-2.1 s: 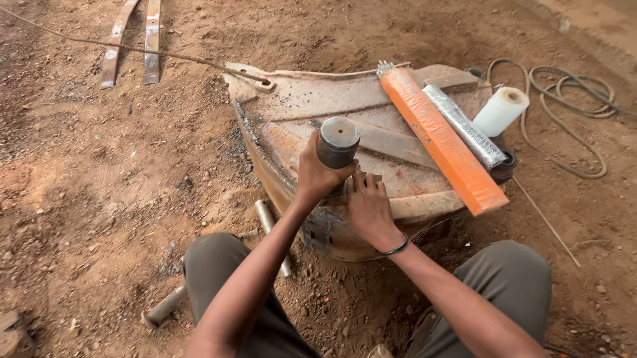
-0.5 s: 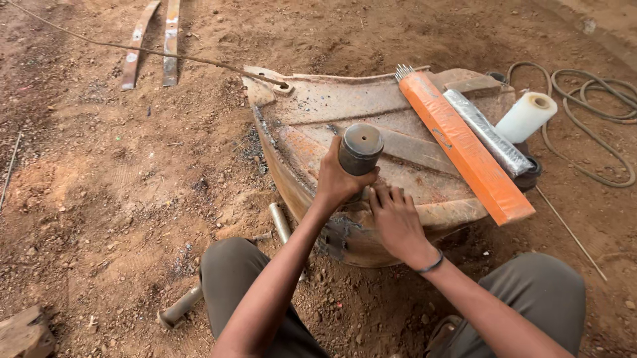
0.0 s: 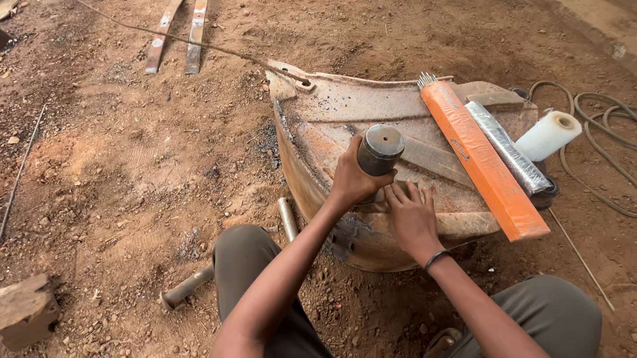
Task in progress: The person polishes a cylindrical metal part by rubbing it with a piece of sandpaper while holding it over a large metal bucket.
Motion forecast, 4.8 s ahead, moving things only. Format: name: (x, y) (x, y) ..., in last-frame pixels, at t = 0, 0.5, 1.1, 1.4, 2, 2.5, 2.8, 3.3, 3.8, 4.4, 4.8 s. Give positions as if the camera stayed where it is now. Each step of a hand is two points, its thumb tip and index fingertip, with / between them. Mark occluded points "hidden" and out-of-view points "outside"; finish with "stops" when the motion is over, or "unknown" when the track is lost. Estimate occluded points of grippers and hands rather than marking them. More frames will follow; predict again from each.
piece of reddish-brown sandpaper: (402, 187) (401, 187) (405, 187) (407, 188) (400, 195) (403, 195) (411, 199) (406, 192) (405, 182) (402, 203) (404, 199)
right hand: (390, 211)/(388, 186) (388, 210)/(391, 184) (389, 211)/(389, 181) (392, 212)/(388, 186) (386, 210)/(382, 184) (399, 218)/(388, 191) (396, 216)/(394, 191) (386, 209)/(386, 189) (389, 204)/(385, 183) (392, 226)/(382, 198) (392, 216)/(392, 189)

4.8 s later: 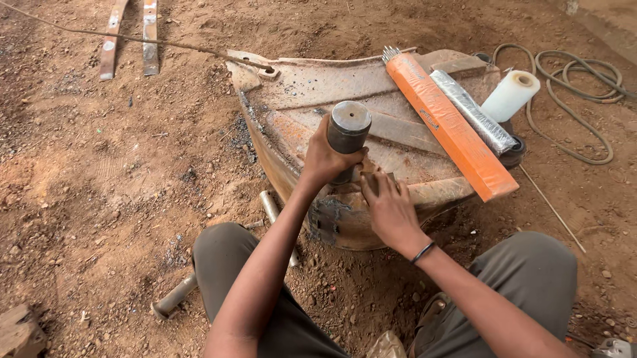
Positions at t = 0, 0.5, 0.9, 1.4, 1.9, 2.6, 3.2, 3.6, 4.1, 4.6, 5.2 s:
piece of reddish-brown sandpaper: (379, 180) (381, 163) (374, 165) (373, 179) (374, 164) (376, 167) (373, 177) (377, 178) (380, 163) (380, 170) (381, 170)
right hand: (370, 198)/(367, 172) (371, 186)/(367, 162) (366, 186)/(366, 171) (372, 198)/(366, 175) (375, 189)/(367, 165) (370, 187)/(363, 166) (369, 194)/(364, 169) (370, 195)/(368, 171) (375, 183)/(369, 160) (368, 188)/(367, 167) (365, 193)/(365, 168)

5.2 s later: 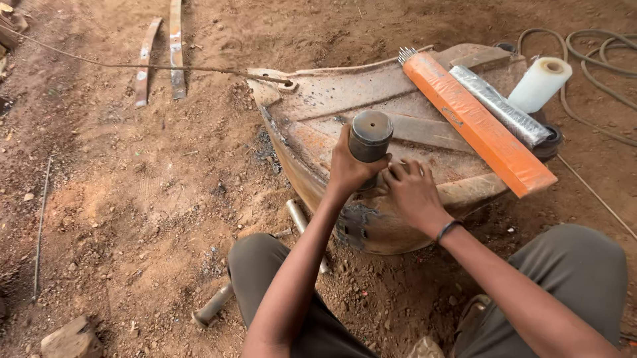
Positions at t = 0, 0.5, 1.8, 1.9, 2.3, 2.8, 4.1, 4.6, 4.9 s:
piece of reddish-brown sandpaper: (401, 169) (395, 179) (401, 169) (396, 180) (412, 177) (403, 171) (396, 162) (400, 170) (404, 164)
right hand: (387, 194)/(385, 169) (391, 199)/(384, 176) (390, 188)/(386, 169) (393, 198)/(388, 181) (399, 195)/(399, 174) (387, 193)/(383, 173) (385, 181)/(383, 168) (392, 190)/(382, 168) (392, 182)/(385, 167)

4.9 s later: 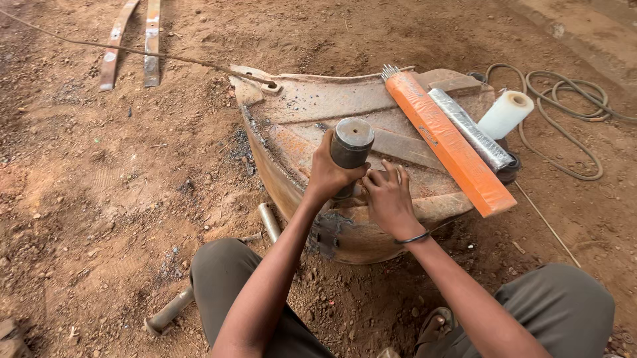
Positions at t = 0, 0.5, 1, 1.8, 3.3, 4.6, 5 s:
cylindrical steel pin with flange plate: (349, 153) (345, 151) (342, 154) (346, 149) (340, 142) (325, 335) (359, 327)
piece of reddish-brown sandpaper: (382, 177) (381, 179) (391, 194) (384, 185) (423, 170) hidden hidden
left hand: (365, 166)/(346, 135) (361, 168)/(349, 133) (354, 173)/(349, 138) (354, 172)/(354, 133) (356, 162)/(341, 109) outside/(345, 326) outside/(383, 326)
right hand: (369, 193)/(364, 179) (367, 199)/(361, 181) (368, 207)/(367, 187) (372, 201)/(363, 181) (419, 187)/(409, 169) (583, 341)/(572, 318) unknown

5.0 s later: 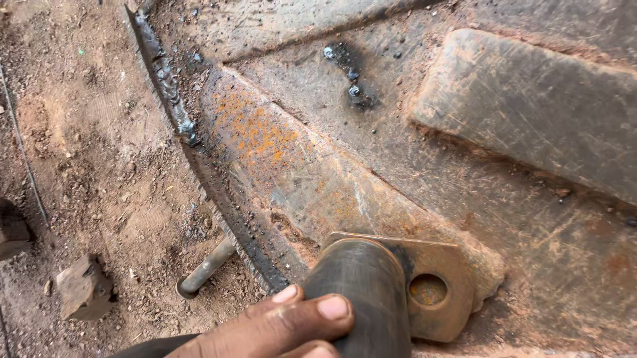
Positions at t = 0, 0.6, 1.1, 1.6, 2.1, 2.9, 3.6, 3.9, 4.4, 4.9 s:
cylindrical steel pin with flange plate: (363, 295) (375, 226) (397, 172) (373, 136) (359, 135) (350, 126) (349, 138) (352, 135) (362, 137) (356, 136)
piece of reddish-brown sandpaper: hidden (523, 325) (470, 209) (437, 161) (411, 169) (398, 189) (382, 167) stops
left hand: (387, 353)/(388, 292) (402, 253)/(385, 177) (422, 174)/(416, 137) (395, 134)/(387, 97) (378, 132)/(368, 99) (383, 159)/(386, 154) (369, 148)/(345, 119) (372, 150)/(352, 112) (378, 152)/(360, 110) (373, 153)/(356, 114)

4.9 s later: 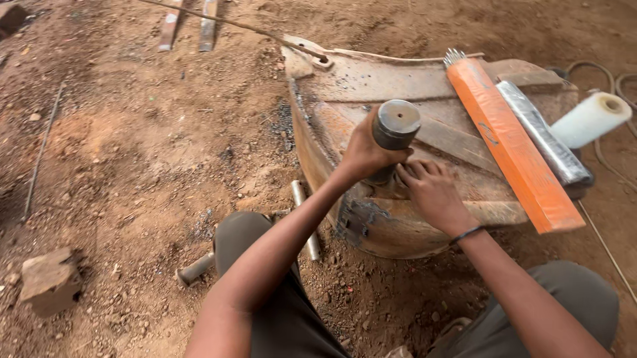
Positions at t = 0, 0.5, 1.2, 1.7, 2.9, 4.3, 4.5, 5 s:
left hand: (410, 155)/(394, 112) (408, 154)/(396, 113) (400, 158)/(396, 113) (396, 155)/(400, 120) (395, 161)/(395, 121) (402, 155)/(400, 115) stops

